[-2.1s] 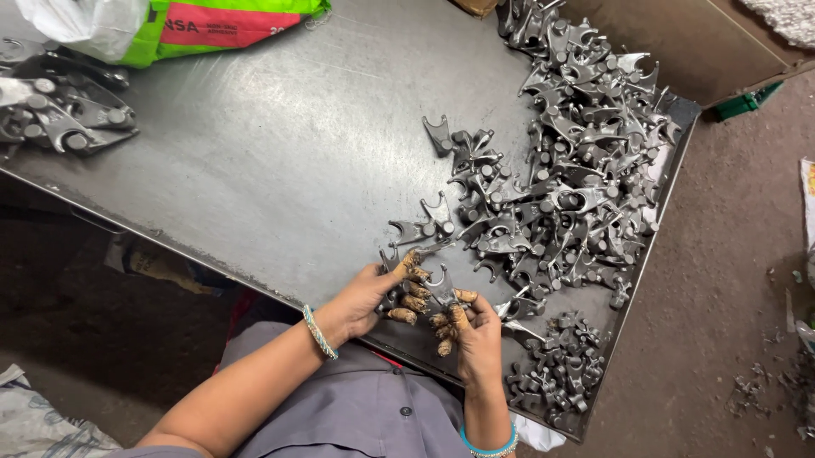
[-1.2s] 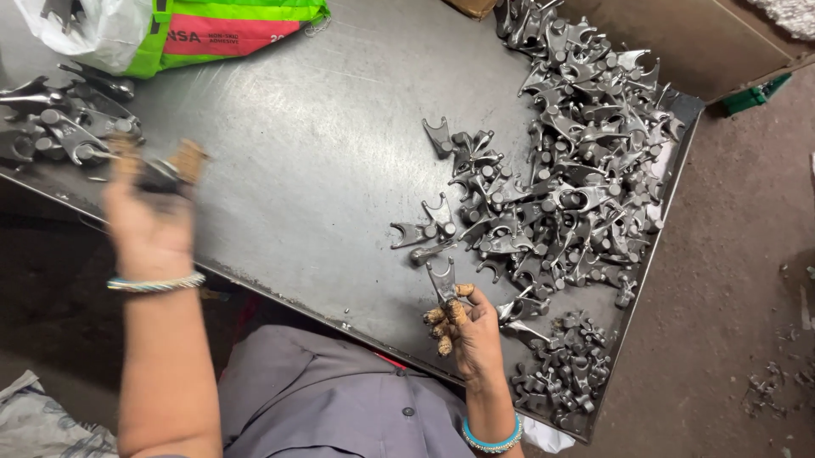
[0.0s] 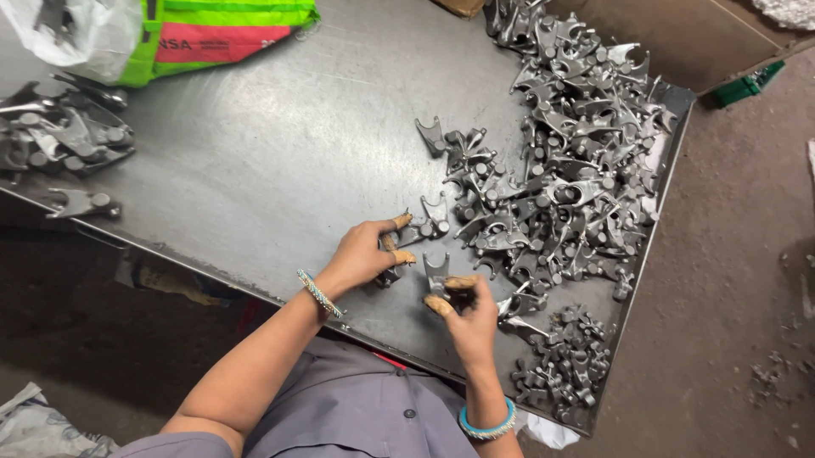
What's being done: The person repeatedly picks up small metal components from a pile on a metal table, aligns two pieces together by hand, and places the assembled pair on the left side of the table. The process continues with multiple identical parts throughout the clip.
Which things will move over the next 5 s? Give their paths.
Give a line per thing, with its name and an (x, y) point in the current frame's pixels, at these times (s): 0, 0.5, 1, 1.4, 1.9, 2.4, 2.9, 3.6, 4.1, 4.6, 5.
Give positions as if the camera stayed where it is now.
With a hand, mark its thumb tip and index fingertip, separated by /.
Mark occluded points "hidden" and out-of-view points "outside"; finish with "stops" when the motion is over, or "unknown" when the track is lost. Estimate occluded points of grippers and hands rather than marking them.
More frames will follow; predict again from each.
grey metal shift fork: (386, 274) (397, 293) (395, 292) (361, 270) (396, 298) (390, 294) (363, 301) (371, 304) (389, 321) (195, 182) hidden
grey metal shift fork: (437, 274) (453, 286) (406, 277) (358, 253) (396, 285) (393, 287) (371, 263) (379, 260) (400, 282) (177, 170) hidden
grey metal shift fork: (410, 234) (432, 256) (433, 252) (439, 262) (451, 282) (411, 268) (376, 262) (383, 266) (404, 287) (177, 170) hidden
grey metal shift fork: (434, 216) (434, 216) (434, 216) (434, 216) (434, 216) (425, 224) (417, 270) (467, 288) (423, 285) (172, 158) hidden
grey metal shift fork: hidden hidden hidden hidden hidden hidden hidden hidden hidden (445, 248) (413, 266)
left hand: (411, 258)/(401, 222) (417, 262)/(419, 255) (401, 247)/(417, 267) (362, 221)/(379, 237) (409, 255)/(419, 264) (395, 242)/(412, 257) (363, 223)/(393, 233) (370, 227)/(402, 241) (401, 243)/(429, 264) (102, 135)/(151, 108) (20, 99)/(57, 78)
right hand: (431, 299)/(451, 282) (481, 299)/(468, 286) (440, 284)/(442, 267) (442, 278)/(447, 252) (477, 290)/(467, 283) (439, 258)/(449, 229) (427, 286)/(448, 255) (478, 299)/(484, 279) (450, 279)/(445, 274) (450, 244)/(466, 230) (416, 280)/(431, 250)

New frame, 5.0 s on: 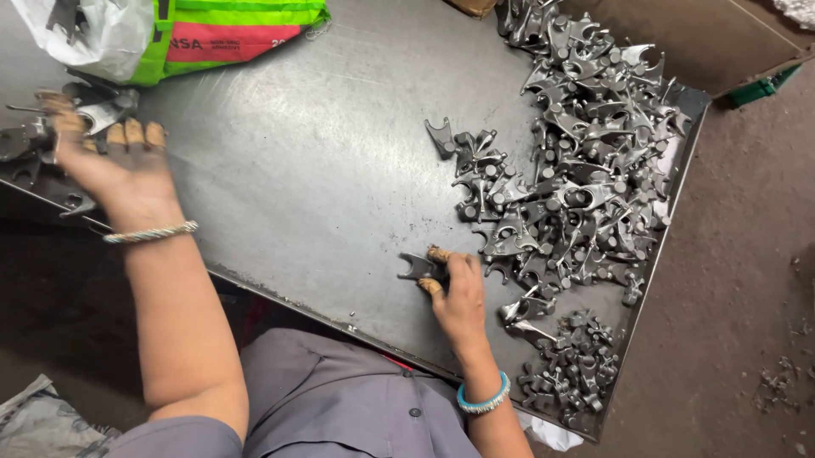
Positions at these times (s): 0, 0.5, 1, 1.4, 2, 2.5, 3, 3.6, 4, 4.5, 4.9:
grey metal shift fork: (420, 268) (455, 279) (414, 228) (412, 250) (409, 283) (407, 311) (375, 278) (392, 300) (409, 310) (302, 223) (64, 119)
grey metal shift fork: hidden hidden (469, 211) (442, 272) (451, 302) (446, 303) (382, 265) (400, 291) (418, 302) (308, 214) (68, 113)
grey metal shift fork: hidden hidden hidden hidden hidden (499, 264) (484, 269) (469, 295) (444, 311) (317, 203) (71, 107)
grey metal shift fork: (439, 136) (439, 136) (439, 136) (430, 151) (416, 175) (407, 187) stops
grey metal shift fork: hidden hidden hidden hidden hidden hidden hidden hidden (524, 310) (513, 313) (441, 274)
grey metal shift fork: hidden hidden hidden hidden hidden hidden hidden hidden (536, 332) (524, 333) (445, 299)
left hand: (32, 99)/(68, 77) (392, 241)/(395, 226) (444, 211)/(435, 185) (500, 169)/(488, 118) (456, 225)/(455, 183) (432, 267)/(447, 270) (382, 225)/(407, 238) (408, 247)/(439, 265) (428, 258)/(456, 278) (267, 155)/(324, 172) outside/(35, 60)
right hand: (422, 282)/(439, 253) (468, 288)/(454, 276) (455, 231)/(479, 205) (423, 293)/(442, 274) (457, 314)/(467, 296) (469, 300)/(461, 288) (471, 272)/(482, 262) (493, 308)/(483, 296) (472, 317)/(469, 303) (501, 335)/(532, 306) (439, 303)/(458, 275)

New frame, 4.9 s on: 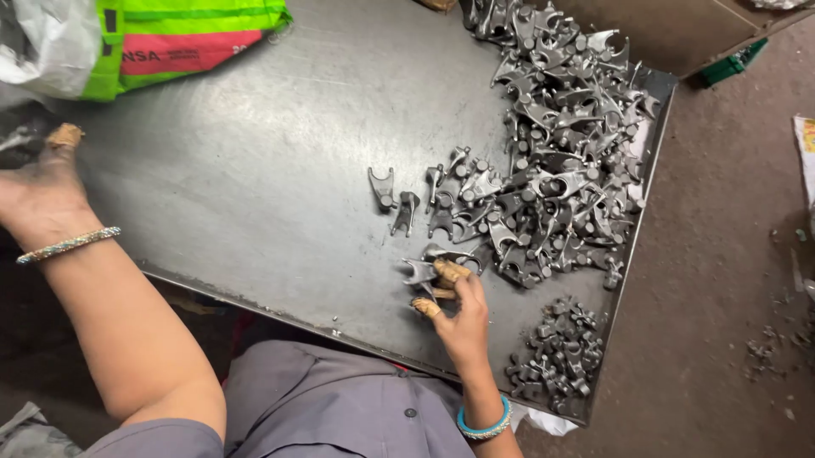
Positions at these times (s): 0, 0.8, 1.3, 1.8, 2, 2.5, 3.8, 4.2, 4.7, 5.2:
grey metal shift fork: (382, 187) (382, 187) (382, 187) (382, 187) (382, 187) (382, 187) (382, 187) (382, 187) (384, 196) (379, 221)
grey metal shift fork: (422, 271) (453, 294) (446, 292) (338, 180) (316, 30) hidden hidden hidden hidden hidden
grey metal shift fork: (427, 295) (418, 312) (418, 312) (414, 300) (415, 287) (426, 308) (437, 291) (522, 357) hidden hidden
grey metal shift fork: (448, 256) (439, 251) (439, 251) (439, 251) (439, 251) (439, 251) (439, 251) (439, 251) (439, 251) (431, 262)
left hand: outside (359, 224)/(352, 206) (421, 293)/(423, 267) (370, 187)/(362, 184) (337, 16)/(317, 16) (354, 25)/(345, 1) (418, 281)/(423, 271) (398, 255)/(392, 231) (393, 232)/(392, 175) (385, 245)/(387, 201)
right hand: (422, 300)/(439, 270) (451, 310)/(468, 288) (445, 311)/(474, 288) (405, 299)/(418, 271) (407, 293)/(409, 271) (422, 302)/(445, 282) (462, 293)/(447, 290) (531, 362)/(534, 362) (591, 388)/(611, 389) (405, 279)/(423, 259)

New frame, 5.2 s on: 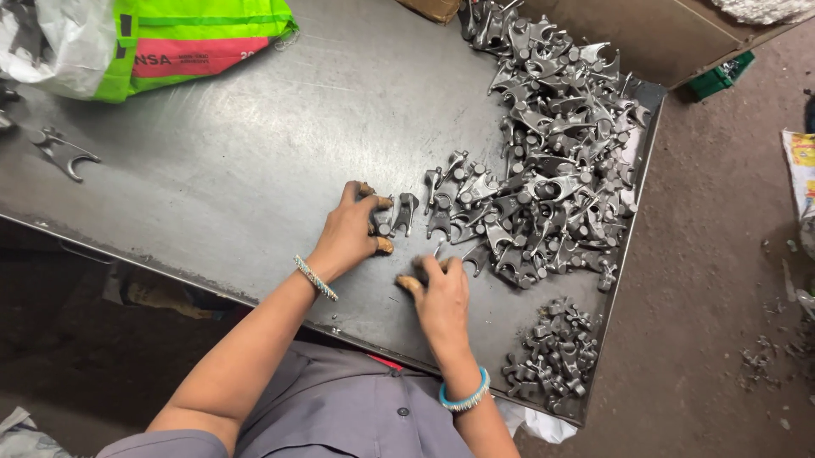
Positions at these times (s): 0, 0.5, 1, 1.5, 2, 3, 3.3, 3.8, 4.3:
grey metal shift fork: (379, 221) (406, 254) (405, 253) (405, 253) (395, 229) (394, 223) stops
grey metal shift fork: (430, 261) (462, 286) (423, 297) hidden hidden (380, 270) stops
grey metal shift fork: hidden hidden hidden hidden (463, 277) (481, 291) (462, 287) (463, 297) (452, 297)
left hand: (385, 245)/(388, 202) (400, 275)/(404, 238) (402, 268)/(419, 266) (404, 282)/(397, 240) (409, 250)/(401, 221) (407, 283)/(398, 244) (427, 311)/(435, 269) (433, 297)/(436, 274) (409, 278)/(406, 253)
right hand: (404, 279)/(422, 259) (474, 303)/(469, 285) (467, 297)/(463, 282) (490, 284)/(524, 260) (459, 292)/(483, 276) (500, 323)/(510, 295) (468, 304)/(470, 283) (493, 315)/(506, 301) (454, 315)/(469, 298)

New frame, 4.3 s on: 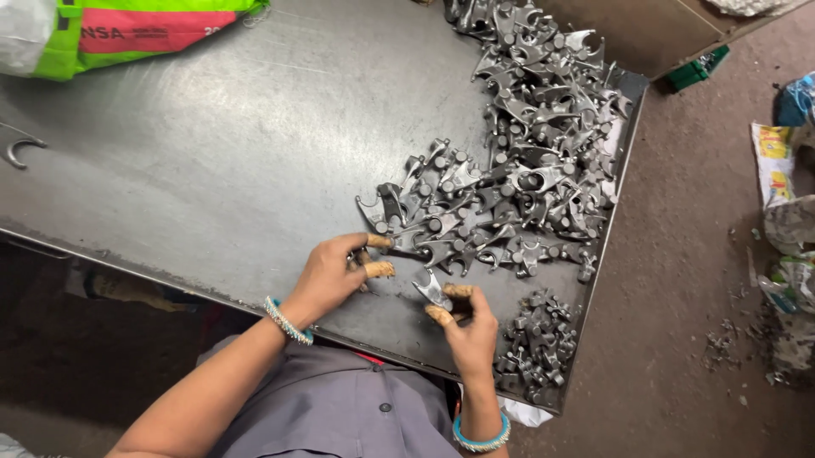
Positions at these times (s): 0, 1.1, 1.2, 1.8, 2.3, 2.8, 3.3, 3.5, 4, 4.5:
grey metal shift fork: (357, 261) hidden hidden hidden (343, 259) (343, 260) (338, 261) (357, 269) (355, 299) (339, 285)
grey metal shift fork: (432, 289) (436, 282) (439, 284) (433, 291) outside hidden hidden hidden hidden hidden
grey metal shift fork: hidden hidden hidden (459, 256) (459, 256) (459, 256) (459, 260) (462, 275) (363, 291) (350, 276)
grey metal shift fork: hidden hidden hidden hidden hidden hidden hidden hidden (434, 246) (424, 291)
left hand: (388, 270)/(385, 244) (385, 256)/(396, 255) (382, 256)/(394, 254) (386, 263)/(398, 269) (367, 260)/(371, 250) (368, 259)/(372, 249) (362, 258)/(368, 250) (384, 263)/(391, 259) (378, 259)/(395, 259) (358, 248)/(375, 242)
right hand: (434, 307)/(449, 289) (457, 296)/(450, 289) (462, 296)/(450, 290) (466, 302)/(463, 298) (570, 448)/(580, 455) (528, 325)/(547, 317) (455, 274)/(468, 260) (472, 287)/(466, 274) (421, 272)/(444, 247) (427, 308)/(444, 300)

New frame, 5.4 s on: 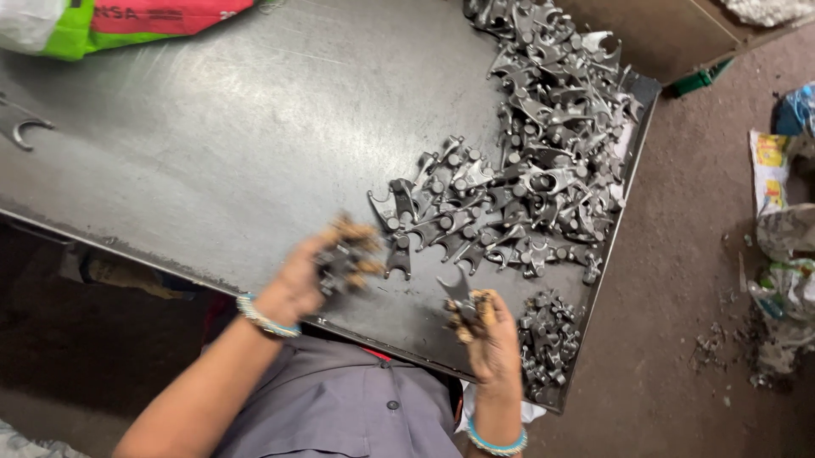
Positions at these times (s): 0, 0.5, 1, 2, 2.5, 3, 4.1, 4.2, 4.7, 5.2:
grey metal shift fork: (383, 207) (383, 207) (383, 207) (387, 228) (413, 263) stops
grey metal shift fork: (458, 293) (578, 441) hidden hidden hidden hidden hidden hidden hidden hidden
grey metal shift fork: (399, 254) (399, 254) (399, 254) (412, 307) (464, 296) (449, 288) (392, 313) (394, 322) (383, 319) (340, 279)
grey metal shift fork: hidden hidden hidden (467, 253) (467, 253) (467, 253) (460, 296) (456, 295) (437, 286) (361, 256)
right hand: (490, 303)/(481, 296) (592, 434)/(591, 443) (577, 376)/(583, 382) (419, 318)/(430, 288) (491, 304)/(477, 298) (480, 300)/(472, 294) (483, 309)/(494, 278) (479, 307)/(487, 276) (463, 290)/(453, 286) (404, 279)/(428, 265)

